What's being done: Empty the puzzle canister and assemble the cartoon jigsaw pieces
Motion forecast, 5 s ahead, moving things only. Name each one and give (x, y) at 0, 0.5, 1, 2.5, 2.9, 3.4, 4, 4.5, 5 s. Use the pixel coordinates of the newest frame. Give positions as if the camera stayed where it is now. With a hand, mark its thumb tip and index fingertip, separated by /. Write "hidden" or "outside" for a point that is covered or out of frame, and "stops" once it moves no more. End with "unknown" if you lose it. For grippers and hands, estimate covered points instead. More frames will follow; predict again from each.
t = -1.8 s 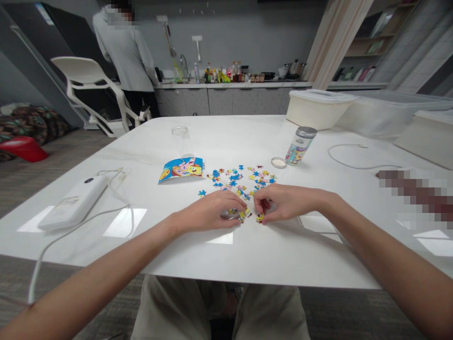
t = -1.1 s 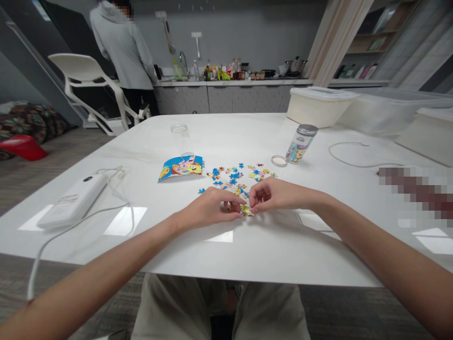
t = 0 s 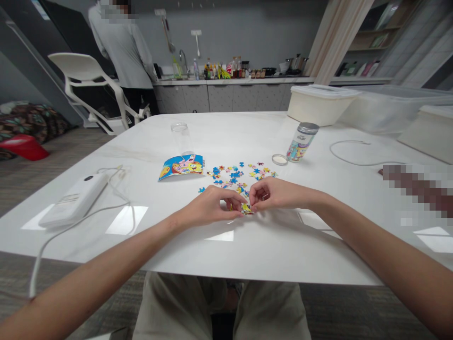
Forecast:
yellow assembled jigsaw section: (246, 209) (246, 209) (245, 221) (249, 225) (249, 224) (251, 224) (254, 224) stops
small yellow jigsaw piece: (251, 209) (251, 209) (250, 220) (260, 215) (262, 223) (258, 224) (259, 225) hidden hidden
left hand: (243, 216)/(247, 208) (244, 217)/(246, 209) (243, 231)/(248, 224) (237, 234)/(251, 232) (236, 236)/(246, 240) (235, 233)/(248, 240) (233, 233)/(248, 239) (235, 228)/(244, 233) (236, 226)/(248, 232)
right hand: (253, 212)/(253, 210) (252, 212)/(253, 210) (252, 221)/(251, 220) (261, 220)/(259, 217) (259, 221)/(254, 220) (258, 223)/(255, 223) (257, 217)/(256, 219) (265, 218)/(263, 223) (269, 214)/(266, 219)

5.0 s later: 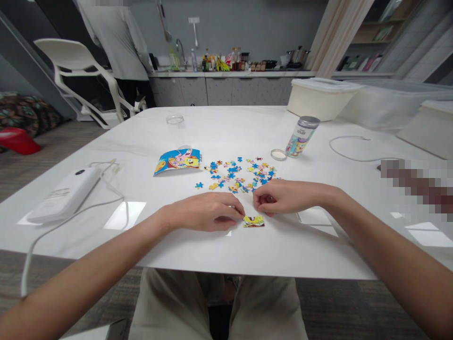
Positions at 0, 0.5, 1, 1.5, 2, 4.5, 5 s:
small yellow jigsaw piece: hidden (230, 203) (231, 203) (232, 203) (242, 204) (246, 203) (246, 203)
left hand: (233, 222)/(245, 228) (226, 194)/(228, 198) (229, 204)/(225, 198) (229, 205)/(228, 203) (240, 207)/(238, 206) (241, 195)/(235, 198) (240, 196)/(235, 199)
right hand: (266, 209)/(264, 214) (256, 201)/(265, 210) (251, 196)/(261, 202) (251, 196)/(259, 203) (259, 179)/(266, 189) unknown

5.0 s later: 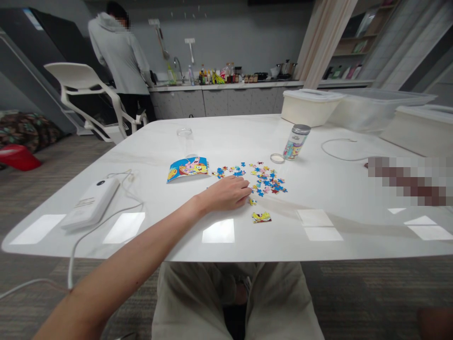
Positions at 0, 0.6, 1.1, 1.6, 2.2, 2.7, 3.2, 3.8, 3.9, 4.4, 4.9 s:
small yellow jigsaw piece: (253, 202) (253, 202) (255, 200) (260, 199) (265, 208) (264, 206) (265, 209) stops
left hand: (248, 195)/(242, 199) (249, 207)/(251, 204) (252, 200)/(252, 202) (259, 201)/(253, 201) (257, 230)/(264, 226) (255, 222)/(267, 224) (253, 222)/(264, 226) (254, 223)/(260, 229) (254, 223)/(259, 230) (254, 223)/(261, 229) (255, 225)/(269, 227)

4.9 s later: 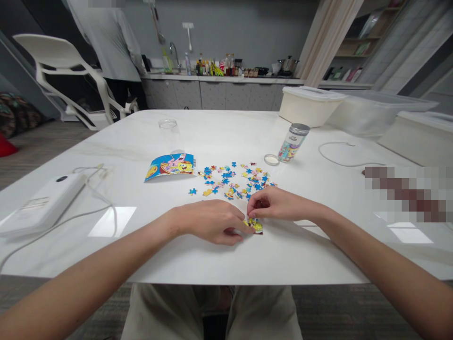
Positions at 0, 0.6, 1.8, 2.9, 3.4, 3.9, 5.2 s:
left hand: (239, 239)/(256, 242) (238, 233)/(255, 242) (239, 235)/(238, 231) (237, 232)/(236, 243) (236, 232)/(233, 241) (239, 233)/(232, 238) (250, 249)/(260, 241)
right hand: (250, 217)/(249, 221) (251, 208)/(249, 207) (254, 207)/(249, 211) (247, 214)/(245, 217) (248, 218)/(243, 221) (249, 217)/(245, 220) (252, 191)/(251, 196)

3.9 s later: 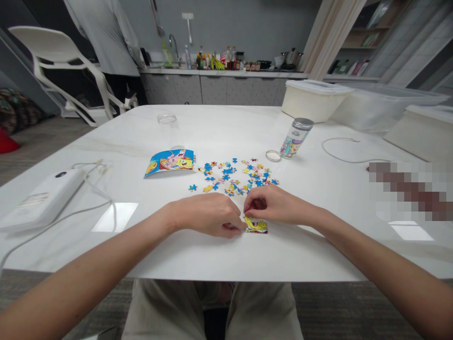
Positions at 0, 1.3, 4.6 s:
left hand: (239, 230)/(232, 234) (251, 246)/(260, 238) unknown
right hand: (250, 214)/(246, 217) (253, 188)/(251, 193) unknown

